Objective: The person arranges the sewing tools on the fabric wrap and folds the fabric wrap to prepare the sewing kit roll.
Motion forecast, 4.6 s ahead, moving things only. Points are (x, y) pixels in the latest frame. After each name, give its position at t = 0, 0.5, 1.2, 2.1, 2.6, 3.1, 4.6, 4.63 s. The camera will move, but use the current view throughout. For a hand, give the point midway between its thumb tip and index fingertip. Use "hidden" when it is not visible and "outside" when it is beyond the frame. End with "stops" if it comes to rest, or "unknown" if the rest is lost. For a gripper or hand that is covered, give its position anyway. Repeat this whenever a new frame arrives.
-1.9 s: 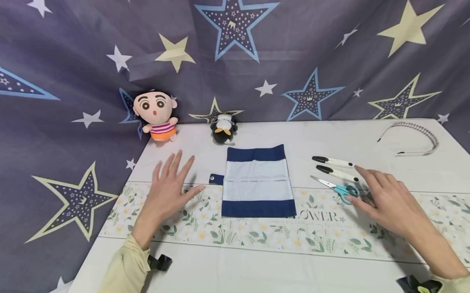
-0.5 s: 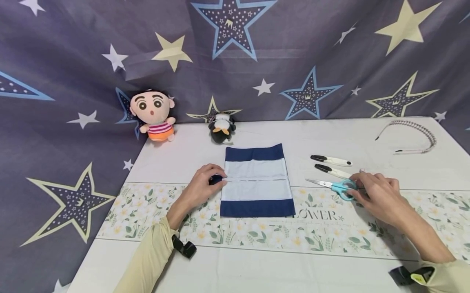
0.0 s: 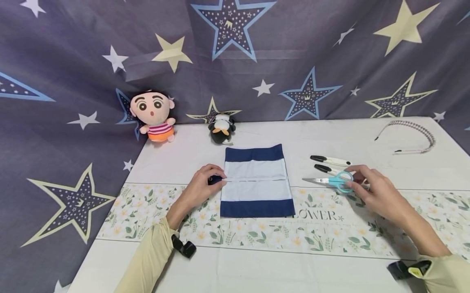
small scissors with turquoise handles: (330, 181) (326, 172) (293, 163) (279, 160) (277, 161) (272, 164) (262, 174) (262, 174)
right hand: (340, 176) (337, 165) (300, 152) (280, 142) (277, 143) (269, 146) (254, 156) (254, 156)

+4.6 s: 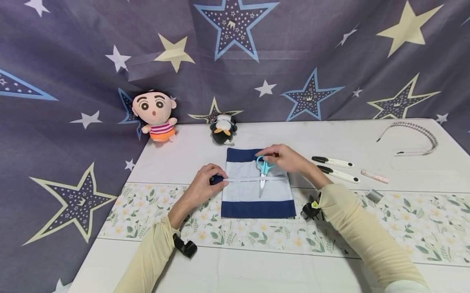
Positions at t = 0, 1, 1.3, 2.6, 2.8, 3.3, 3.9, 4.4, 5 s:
right hand: (256, 157) (253, 162) (253, 163) (334, 154) (342, 158) (341, 163) (341, 165) (342, 159) (341, 151)

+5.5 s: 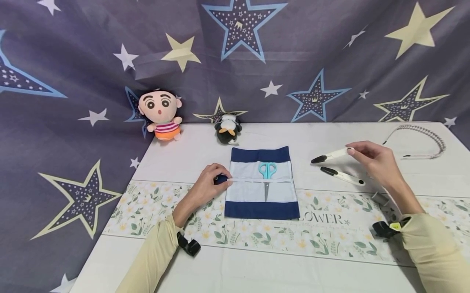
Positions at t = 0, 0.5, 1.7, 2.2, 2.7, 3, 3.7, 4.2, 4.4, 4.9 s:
white thread snips with black cap: (331, 155) (316, 151) (269, 157) (259, 159) (256, 162) (254, 164) (250, 169) (249, 172) stops
left hand: (228, 180) (228, 180) (228, 180) (228, 180) (236, 180) stops
right hand: (342, 148) (328, 143) (274, 143) (262, 144) (256, 145) (252, 147) (248, 152) (246, 155) stops

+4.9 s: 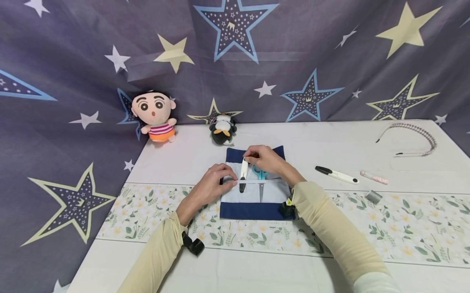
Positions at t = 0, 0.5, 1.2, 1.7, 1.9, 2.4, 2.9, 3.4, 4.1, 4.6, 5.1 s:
right hand: (240, 159) (239, 161) (239, 164) (239, 166) (239, 166) (238, 168) (237, 169) (240, 164) (273, 152) (310, 150) (337, 162)

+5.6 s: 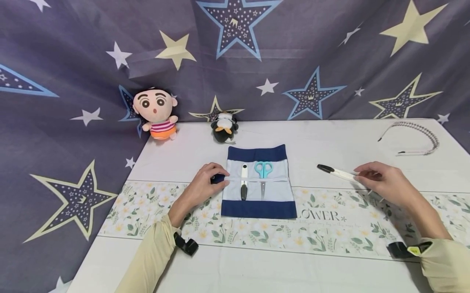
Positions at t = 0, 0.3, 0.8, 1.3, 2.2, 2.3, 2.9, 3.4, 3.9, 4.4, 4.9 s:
white thread snips with black cap: (339, 172) (339, 172) (339, 172) (336, 169) (324, 158) (321, 156) (297, 152) (278, 154) (263, 159) (259, 161) (254, 166)
right hand: (349, 174) (349, 179) (350, 180) (349, 171) (335, 151) (332, 149) (305, 143) (284, 141) (265, 144) (258, 145) (251, 147)

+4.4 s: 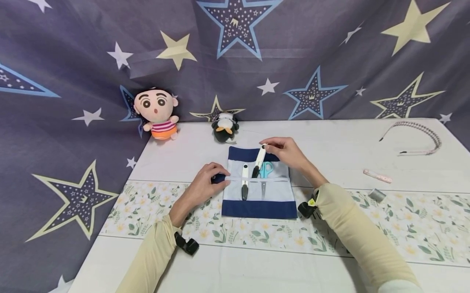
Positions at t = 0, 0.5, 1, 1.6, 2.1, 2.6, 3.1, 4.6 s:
white thread snips with black cap: (259, 161) (255, 166) (254, 169) (253, 173) (253, 176) (254, 180) stops
right hand: (259, 145) (252, 147) (249, 151) (247, 155) (246, 159) (247, 163) (246, 165) (292, 149)

